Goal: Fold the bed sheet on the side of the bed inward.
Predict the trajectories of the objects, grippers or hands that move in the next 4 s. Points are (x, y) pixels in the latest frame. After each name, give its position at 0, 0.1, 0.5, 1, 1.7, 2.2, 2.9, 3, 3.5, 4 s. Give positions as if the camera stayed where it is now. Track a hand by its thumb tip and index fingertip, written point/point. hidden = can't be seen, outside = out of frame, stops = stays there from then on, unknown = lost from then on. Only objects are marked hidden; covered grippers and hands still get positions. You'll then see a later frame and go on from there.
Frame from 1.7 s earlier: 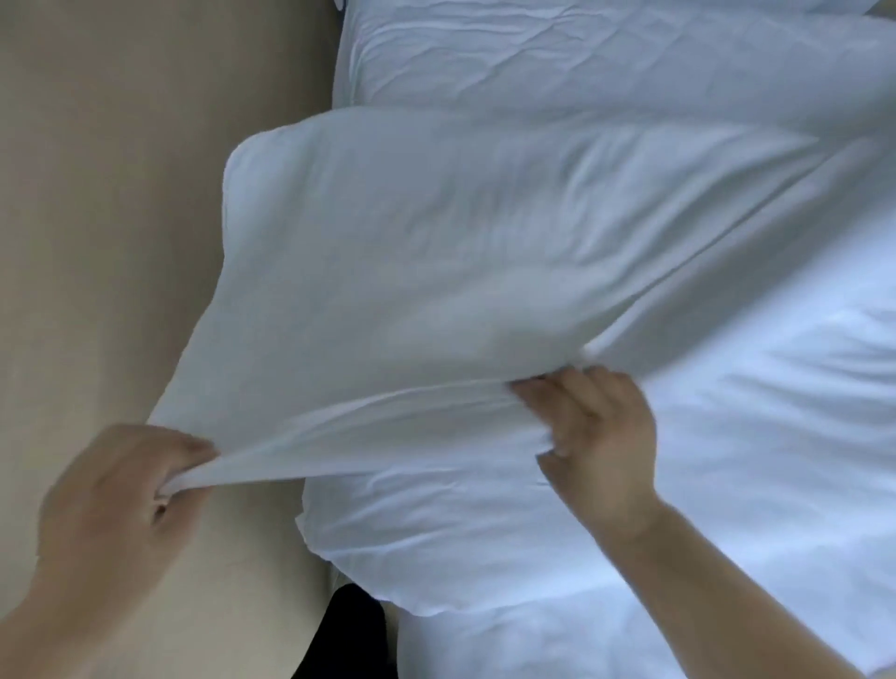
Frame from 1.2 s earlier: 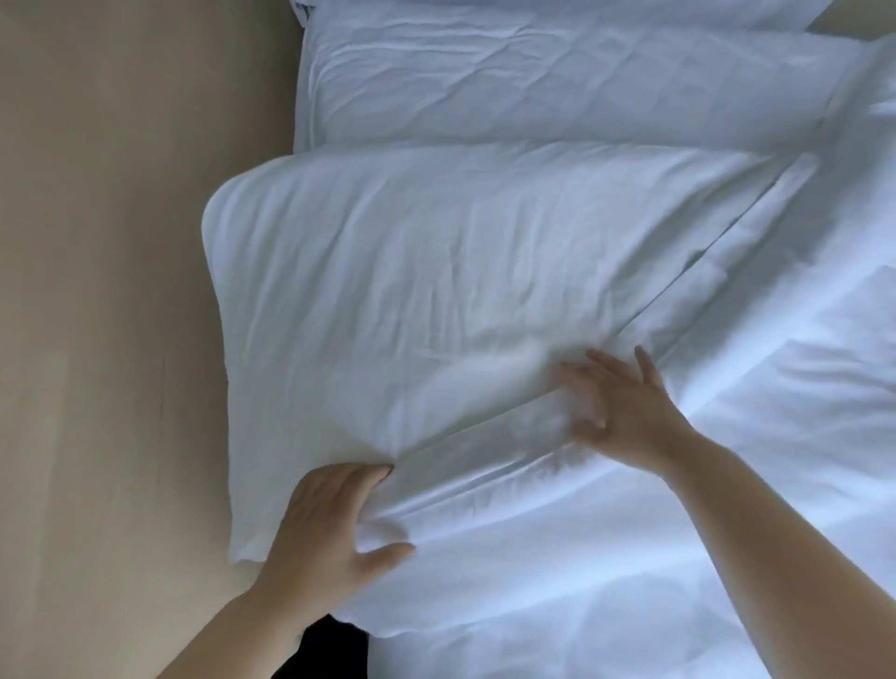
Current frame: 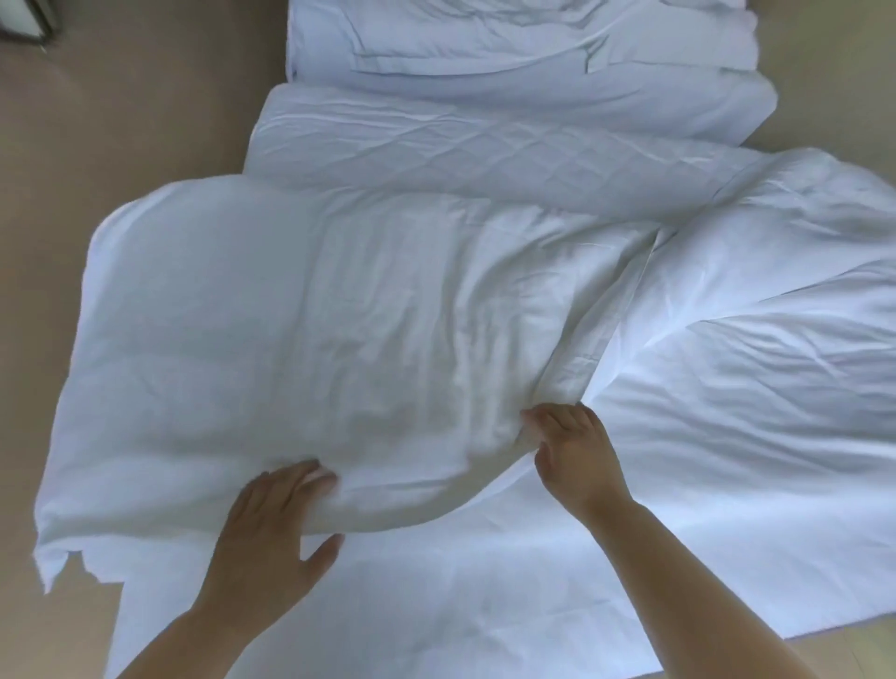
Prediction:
white quilt: (518, 364) (528, 357) (620, 315) (652, 318) (713, 348) (784, 319) (856, 341) (855, 337) outside outside
left hand: (341, 526)/(332, 488) (415, 504)/(401, 471) (597, 359)/(565, 320) (631, 413)/(640, 374) (739, 443)/(710, 417) (813, 372)/(778, 382) outside/(891, 404) outside outside outside
right hand: (548, 446)/(521, 428) (598, 440)/(560, 420) (657, 346)/(632, 314) (696, 291)/(675, 282) (795, 401)/(763, 376) (828, 295)/(803, 293) outside/(895, 344) outside outside outside

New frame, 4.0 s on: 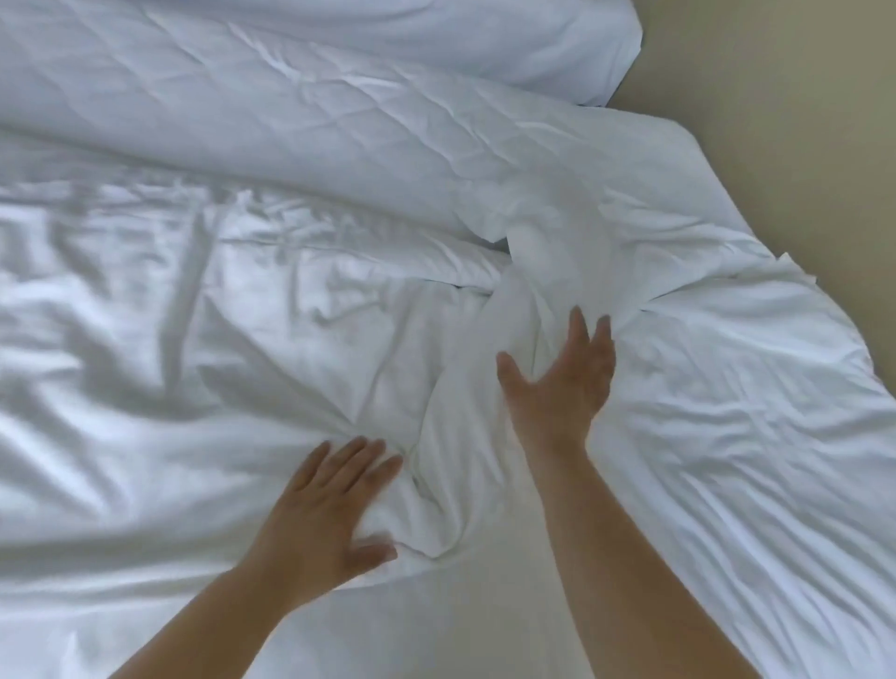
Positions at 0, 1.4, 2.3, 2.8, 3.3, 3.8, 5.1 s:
white quilt: (364, 392) (539, 420) (649, 444) (623, 398) (632, 408) (628, 443) (250, 425)
left hand: (396, 543)/(386, 464) (552, 521)/(543, 548) (733, 613)/(711, 601) (604, 404)/(588, 367) (594, 408)/(562, 385) (686, 563)/(685, 508) (399, 485)/(390, 462)
right hand: (500, 347)/(580, 303) (723, 409)/(725, 390) outside outside (823, 430)/(860, 414) outside (521, 552)/(535, 484)

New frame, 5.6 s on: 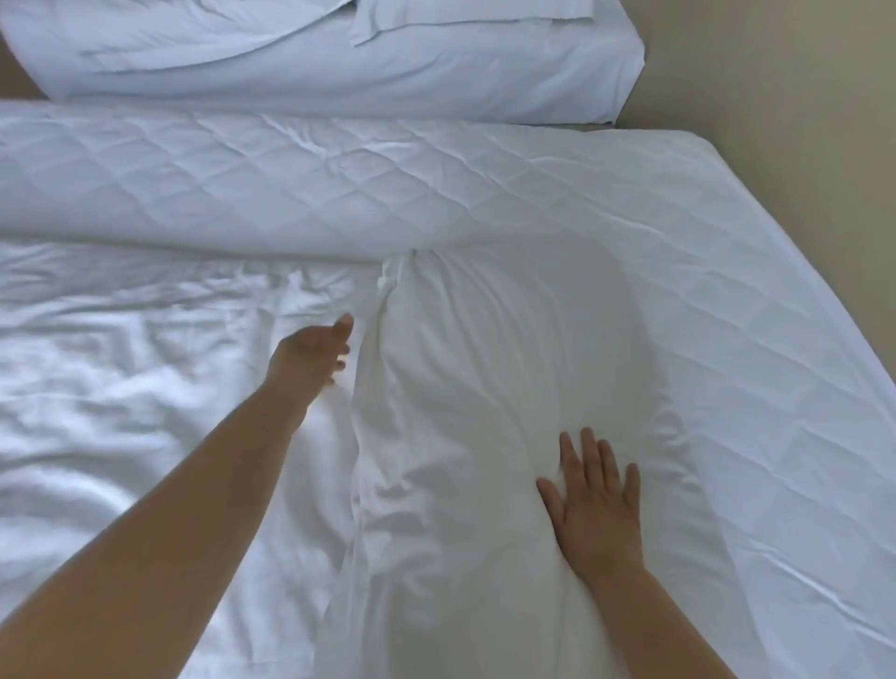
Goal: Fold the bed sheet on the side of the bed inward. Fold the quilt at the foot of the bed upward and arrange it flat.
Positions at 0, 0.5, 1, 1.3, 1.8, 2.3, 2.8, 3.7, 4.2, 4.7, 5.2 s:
white quilt: (378, 462) (401, 439) (401, 461) (413, 490) (327, 473) (328, 463) (327, 449) (305, 314) stops
left hand: (350, 314)/(354, 337) (398, 246)/(382, 262) (407, 350)/(419, 371) (449, 405)/(433, 395) (306, 381)/(280, 384) (337, 510)/(283, 465) (325, 523)/(276, 489) (270, 561)/(260, 473) outside outside outside
right hand: (544, 457)/(560, 464) (542, 448)/(555, 437) (549, 447)/(559, 439) (557, 469)/(574, 416) (524, 436)/(550, 391) (372, 442)/(395, 395) (586, 398)/(626, 372) (451, 465)/(472, 434) outside/(30, 576) outside outside

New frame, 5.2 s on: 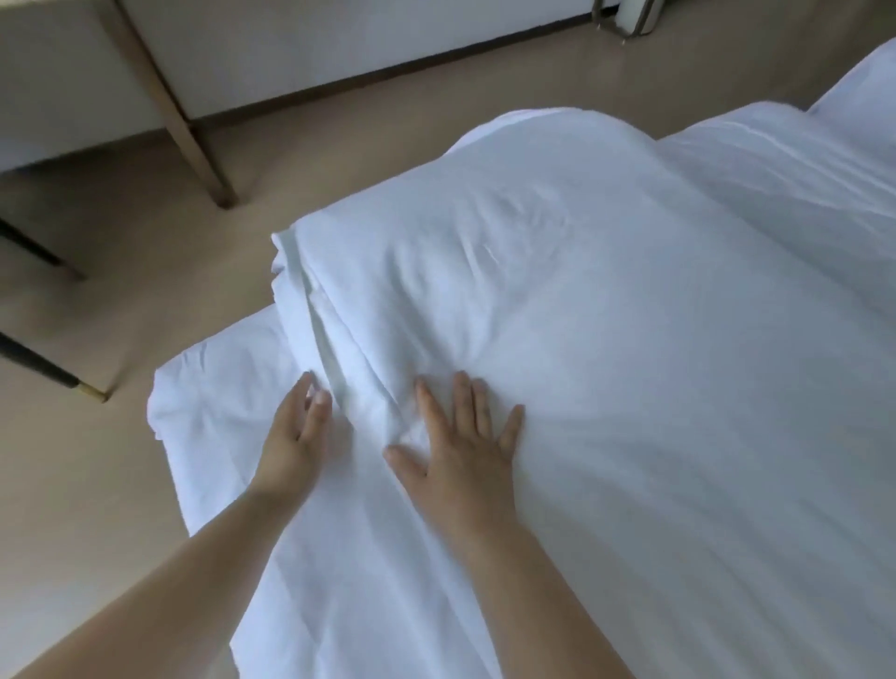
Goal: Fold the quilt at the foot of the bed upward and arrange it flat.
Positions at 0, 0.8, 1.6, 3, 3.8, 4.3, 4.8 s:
white quilt: (644, 392) (542, 299) outside outside outside outside outside
left hand: (323, 388)/(327, 369) (319, 251)/(329, 264) outside outside/(877, 529) unknown
right hand: (391, 449)/(426, 382) (310, 350)/(323, 274) outside outside unknown

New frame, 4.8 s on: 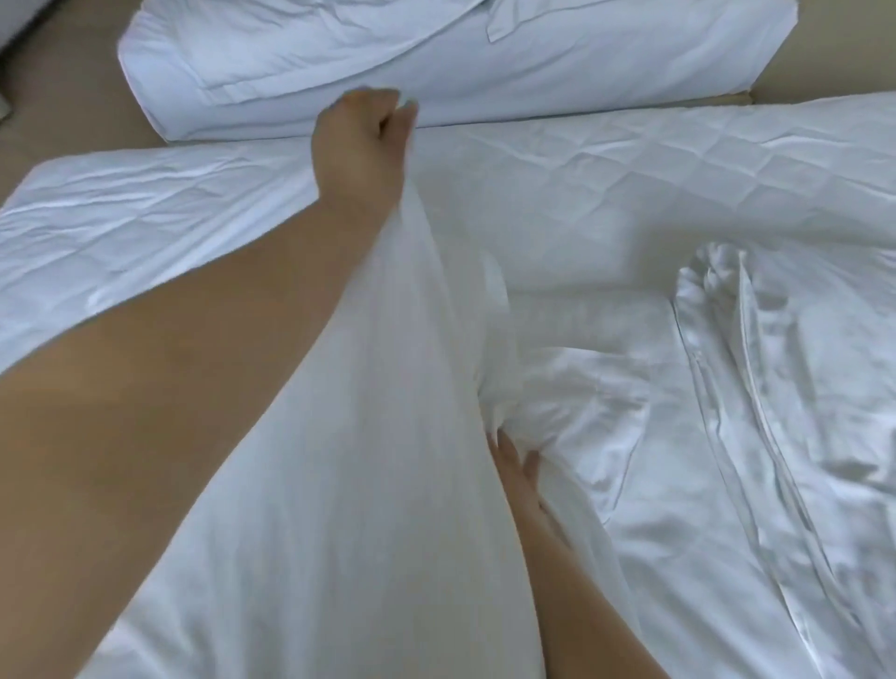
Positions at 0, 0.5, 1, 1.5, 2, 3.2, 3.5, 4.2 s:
white quilt: (448, 462) (475, 468) (478, 538) (448, 659) outside (895, 578) outside (763, 535)
left hand: (405, 96)/(399, 145) (438, 281)/(446, 263) (300, 557)/(294, 510) outside outside outside outside (712, 346)/(661, 296)
right hand: (458, 449)/(463, 402) (522, 363)/(512, 401) (556, 457)/(553, 485) (569, 630)/(588, 619) outside outside outside (873, 631)/outside

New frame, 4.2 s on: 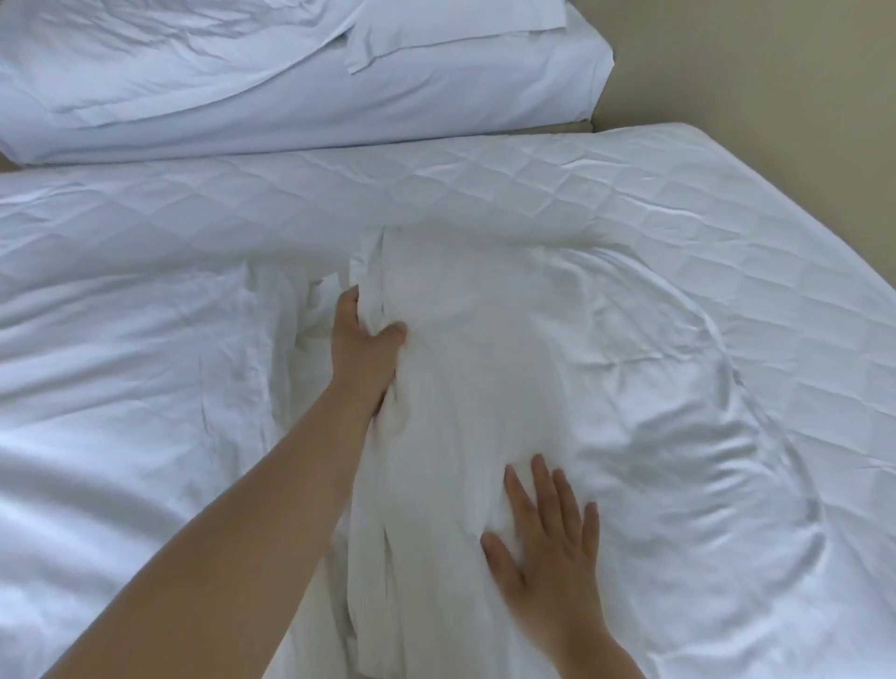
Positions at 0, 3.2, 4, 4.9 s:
white quilt: (406, 462) outside outside outside
left hand: (397, 327)/(367, 291) outside outside unknown
right hand: (485, 521)/(507, 450) outside outside outside

